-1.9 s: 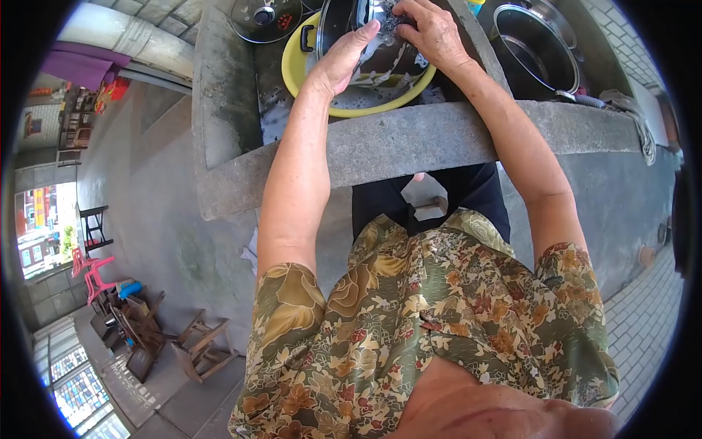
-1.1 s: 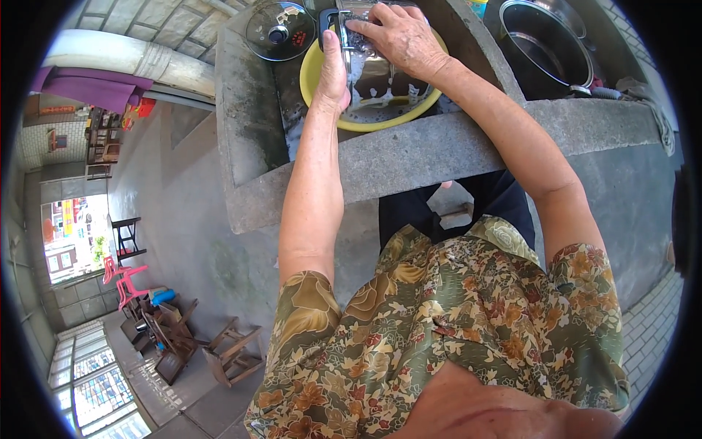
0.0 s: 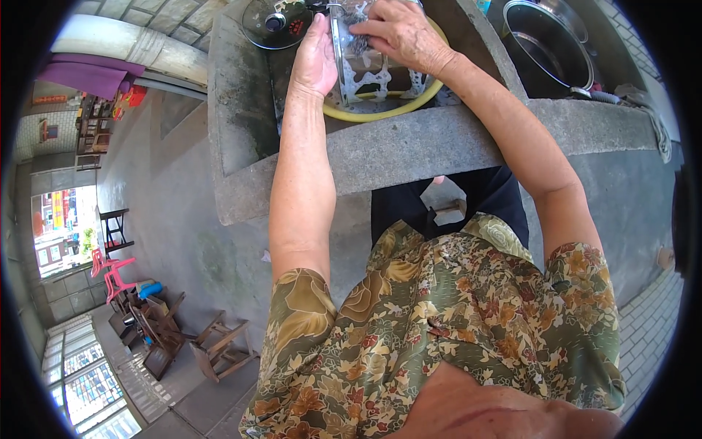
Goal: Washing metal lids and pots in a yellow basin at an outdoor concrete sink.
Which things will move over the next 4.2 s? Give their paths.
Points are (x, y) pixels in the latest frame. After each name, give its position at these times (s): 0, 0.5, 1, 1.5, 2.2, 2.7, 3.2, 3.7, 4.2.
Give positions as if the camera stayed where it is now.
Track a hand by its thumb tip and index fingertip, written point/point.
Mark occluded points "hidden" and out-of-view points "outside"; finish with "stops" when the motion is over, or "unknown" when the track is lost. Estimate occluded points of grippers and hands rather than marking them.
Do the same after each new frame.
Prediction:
steel wool scrubber: (361, 42) (365, 20) (348, 26) (379, 37) (386, 14) (358, 25) (365, 16) (383, 30) (382, 27)
left hand: (315, 13)/(347, 9) (387, 73)/(388, 50) (384, 76)/(385, 53) (367, 70)/(367, 53) (354, 21)/(371, 24) (318, 15)/(364, 12) (342, 17)/(372, 23) (345, 20)/(363, 24) (345, 22)/(367, 27)
right hand: (372, 48)/(363, 39) (374, 26)/(361, 11) (356, 22)/(351, 14) (390, 37)/(382, 29) (395, 16)/(393, 5) (362, 28)/(347, 17) (374, 14)/(374, 5) (397, 28)/(389, 20) (400, 32)/(387, 26)

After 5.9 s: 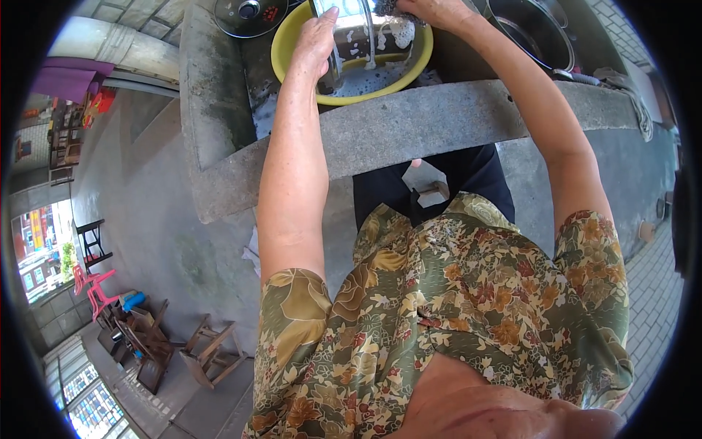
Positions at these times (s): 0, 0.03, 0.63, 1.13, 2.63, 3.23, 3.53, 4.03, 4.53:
stainless steel pot with black handles: (366, 26) (366, 25) (364, 30) (361, 28) (348, 9) (358, 22) (354, 14) (356, 16) (362, 16)
steel wool scrubber: (386, 7) (383, 5) (374, 24) (370, 61) (327, 50) (331, 42) (333, 38) (355, 10) outside
left hand: (335, 8)/(348, 16) (333, 8)/(347, 16) (334, 11)/(345, 20) (324, 9)/(342, 18) (262, 9)/outside (288, 1)/(319, 4) (302, 5)/(320, 3) (318, 10)/(326, 4) (319, 10)/(327, 5)
right hand: (401, 2)/outside (399, 4)/outside (385, 20)/(376, 9) (379, 42)/(366, 40) (335, 46)/(321, 44) outside (352, 33)/(334, 28) (365, 18)/(351, 6) outside

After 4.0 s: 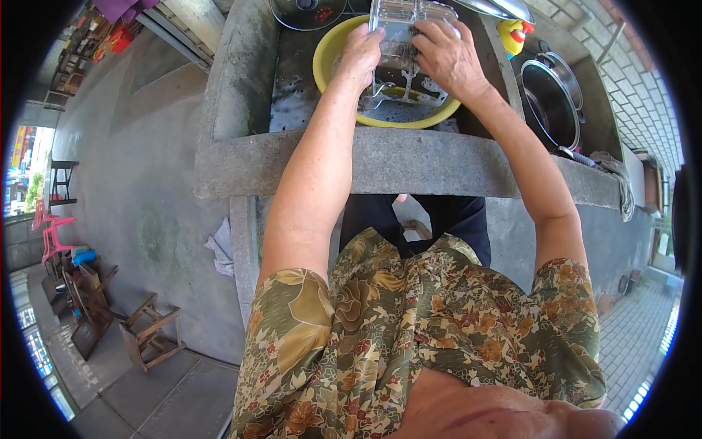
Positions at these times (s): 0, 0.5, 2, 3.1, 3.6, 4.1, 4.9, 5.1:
stainless steel pot with black handles: (412, 49) (417, 51) (415, 72) (414, 68) (418, 66) (419, 56) (421, 55) (415, 51)
steel wool scrubber: (417, 44) (423, 18) hidden hidden (427, 38) (411, 56) (408, 41) (437, 43)
left hand: (382, 30)/(390, 28) (382, 31)/(389, 29) (395, 83)/(395, 65) (388, 37)/(383, 18) (391, 13)/(399, 17) (385, 12)/(410, 22) (421, 72)/(423, 48) (418, 67)/(418, 43)
right hand: (421, 55)/(415, 39) (425, 30)/(424, 19) (463, 38)/(464, 28) (441, 38)/(441, 22) (437, 43)/(434, 25) (422, 57)/(418, 33) (415, 47)/(407, 24) (437, 50)/(429, 29)

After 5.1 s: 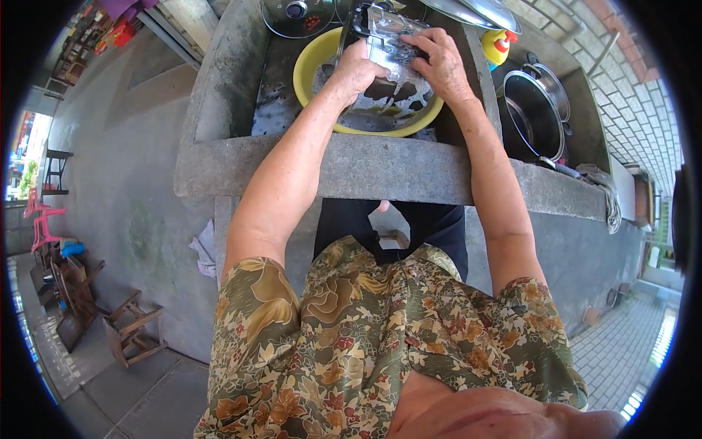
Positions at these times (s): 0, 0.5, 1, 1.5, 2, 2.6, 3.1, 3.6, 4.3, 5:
steel wool scrubber: (411, 52) (414, 40) (429, 43) (423, 34) (395, 48) (377, 18) (406, 41) (422, 38) (346, 75) hidden
left hand: (391, 75)/(394, 51) (395, 74)/(399, 53) (393, 70)/(398, 55) (376, 42)/(382, 36) (362, 32)/(372, 29) (355, 25)/(375, 39) (353, 26)/(372, 39) (353, 30)/(370, 36) (339, 32)/(356, 37) (360, 37)/(366, 46)
right hand: (412, 58)/(404, 37) (427, 42)/(408, 27) (425, 44)/(422, 29) (423, 38)/(418, 23) (403, 59)/(390, 37) (379, 30)/(374, 21) (402, 46)/(399, 30) (420, 34)/(424, 24) (358, 80)/(348, 68) (404, 36)/(409, 28)

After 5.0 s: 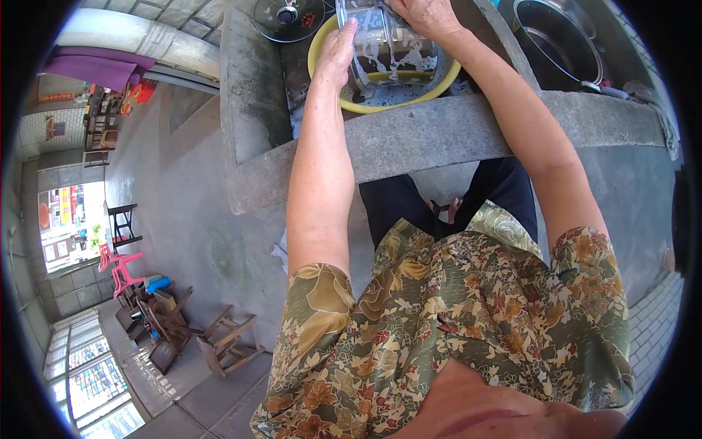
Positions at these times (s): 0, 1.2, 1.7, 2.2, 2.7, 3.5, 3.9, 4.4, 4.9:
stainless steel pot with black handles: (388, 40) (392, 33) (391, 24) (392, 23) (395, 31) (381, 38) (384, 37) (382, 39) (338, 33)
steel wool scrubber: hidden outside (357, 34) (375, 17) (393, 1) (353, 52) (356, 45) (354, 59) outside
left hand: (350, 18)/(362, 23) (352, 22)/(360, 33) (332, 15)/(352, 23) (337, 11)/(354, 22) (383, 45)/(376, 45) (324, 16)/(348, 17) (329, 17)/(347, 17) (339, 9)/(352, 10) (298, 56)/(295, 49)
right hand: (389, 1)/outside outside (364, 27)/(347, 21) outside outside (363, 57)/(351, 46) (369, 48)/(357, 38) (380, 16)/(371, 5) outside

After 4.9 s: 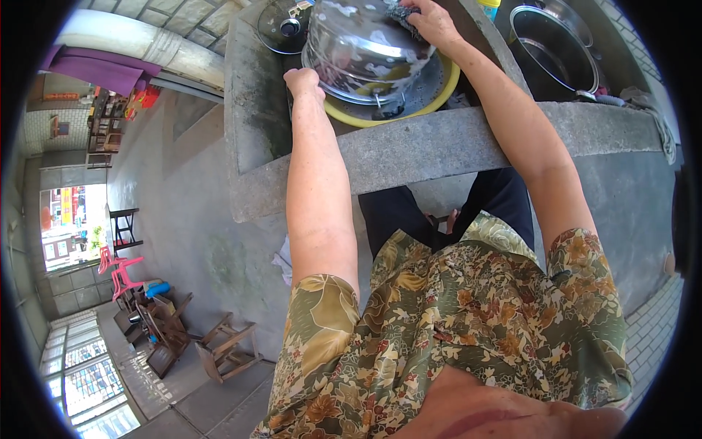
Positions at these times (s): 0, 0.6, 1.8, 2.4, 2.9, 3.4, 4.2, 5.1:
stainless steel pot with black handles: (366, 48) (395, 51) hidden (402, 49) (400, 49) (397, 51) (399, 52) (399, 57)
steel wool scrubber: (401, 13) (424, 34) (416, 42) (424, 21) (423, 24) (378, 41) (386, 34) (356, 26)
left hand: (328, 66)/(326, 59) (368, 40)/(335, 36) unknown
right hand: (432, 14)/outside (423, 40)/(412, 29) (424, 35)/(409, 27) (433, 23)/(413, 14) (432, 24)/(414, 17) (389, 39)/(368, 34) (382, 29)/(376, 17) (351, 15)/(344, 7)

